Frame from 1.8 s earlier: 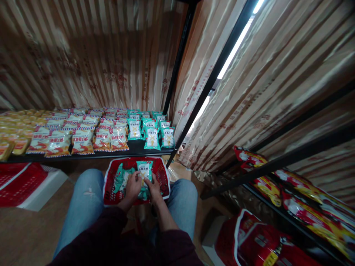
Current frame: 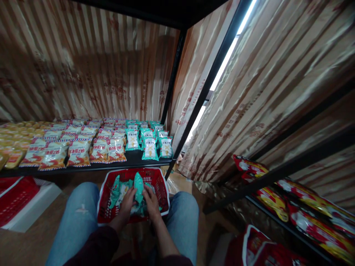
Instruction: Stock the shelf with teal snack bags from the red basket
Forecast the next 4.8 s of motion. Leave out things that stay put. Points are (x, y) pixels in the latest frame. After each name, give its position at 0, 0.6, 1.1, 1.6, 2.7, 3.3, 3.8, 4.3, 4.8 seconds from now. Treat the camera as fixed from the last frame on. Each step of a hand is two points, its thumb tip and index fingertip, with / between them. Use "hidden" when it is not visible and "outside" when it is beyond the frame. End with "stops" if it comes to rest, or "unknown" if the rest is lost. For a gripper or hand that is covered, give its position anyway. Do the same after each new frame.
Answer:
teal snack bag: (138, 187) (145, 187) (144, 186) (142, 182) (137, 156) (137, 150) (135, 150) (135, 147) (135, 145)
left hand: (135, 189)/(137, 186) (140, 193)/(140, 186) (139, 198)/(139, 186) (133, 194)/(134, 185) (133, 167)/(130, 159) (135, 164)/(137, 155) (136, 162)/(135, 154) (136, 160)/(134, 152) (135, 159)/(134, 150)
right hand: (143, 190)/(142, 185) (146, 191)/(146, 185) (147, 190)/(147, 184) (144, 187)/(145, 181) (140, 163)/(145, 157) (141, 157)/(144, 152) (138, 158)/(141, 151) (140, 156)/(140, 148) (138, 157)/(141, 148)

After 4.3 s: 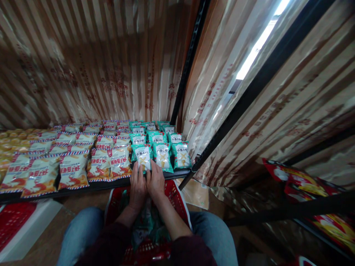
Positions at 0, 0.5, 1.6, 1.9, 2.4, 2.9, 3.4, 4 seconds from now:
left hand: (145, 176)/(142, 165) (144, 175)/(142, 163) (150, 174)/(146, 162) (150, 170)/(143, 158) (151, 160)/(138, 148) (150, 159)/(138, 147) (151, 158)/(137, 147) (149, 160)/(140, 147)
right hand: (150, 171)/(150, 159) (148, 172)/(150, 159) (162, 170)/(160, 160) (161, 170)/(161, 159) (160, 168)/(162, 158) (160, 167)/(163, 157) (159, 167)/(163, 156) (160, 165)/(163, 154)

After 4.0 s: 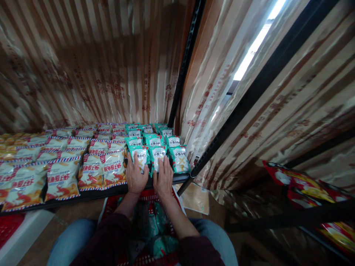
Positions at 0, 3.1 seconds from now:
left hand: (145, 165)/(135, 152) (157, 261)/(160, 232)
right hand: (157, 171)/(159, 158) (155, 219)/(150, 216)

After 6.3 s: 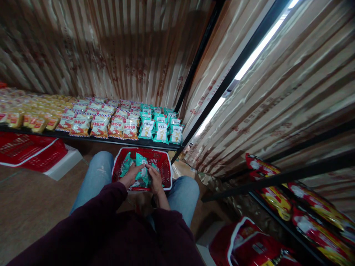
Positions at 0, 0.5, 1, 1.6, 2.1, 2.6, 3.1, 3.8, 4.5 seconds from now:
teal snack bag: (142, 168) (142, 169) (141, 168) (147, 167) (152, 165) (153, 162) (156, 157) (160, 149) (165, 136)
left hand: (146, 163)/(144, 162) (144, 163)/(143, 161) (144, 163)/(142, 160) (146, 167)/(147, 163) (150, 171)/(150, 163) (151, 169)/(148, 161) (154, 163)/(150, 155) (158, 154)/(154, 146) (162, 143)/(158, 135)
right hand: (149, 169)/(147, 165) (149, 169)/(147, 167) (149, 169)/(147, 166) (147, 170)/(151, 164) (153, 168)/(155, 163) (156, 166)/(157, 160) (158, 164)/(163, 158) (163, 156)/(167, 149) (167, 144)/(171, 137)

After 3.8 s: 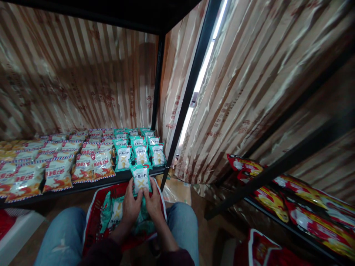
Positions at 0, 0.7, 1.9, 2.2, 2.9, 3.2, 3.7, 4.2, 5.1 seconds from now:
teal snack bag: (141, 180) (144, 162) (143, 161) (143, 159) stops
left hand: (139, 188)/(133, 178) (142, 172)/(136, 162) (141, 173)/(142, 164) (140, 172)/(142, 163) (141, 171)/(142, 162) (141, 171)/(143, 161) stops
right hand: (146, 188)/(150, 177) (148, 172)/(151, 162) (147, 170)/(148, 161) (147, 169)/(147, 162) (146, 168)/(146, 162) (147, 167)/(147, 160) stops

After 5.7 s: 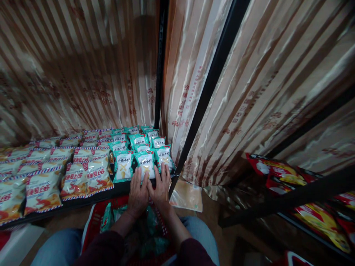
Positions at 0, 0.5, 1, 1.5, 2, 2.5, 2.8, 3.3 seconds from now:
left hand: (146, 184)/(148, 173) (147, 184)/(148, 173) (130, 179)/(125, 166) (132, 179)/(127, 166) (131, 180)/(125, 167) (130, 177)/(124, 165) (130, 176)/(124, 163) (127, 166)/(116, 155)
right hand: (150, 179)/(154, 166) (150, 181)/(155, 167) (147, 182)/(153, 168) (148, 179)/(153, 167) (144, 181)/(151, 167) (145, 177)/(150, 165) stops

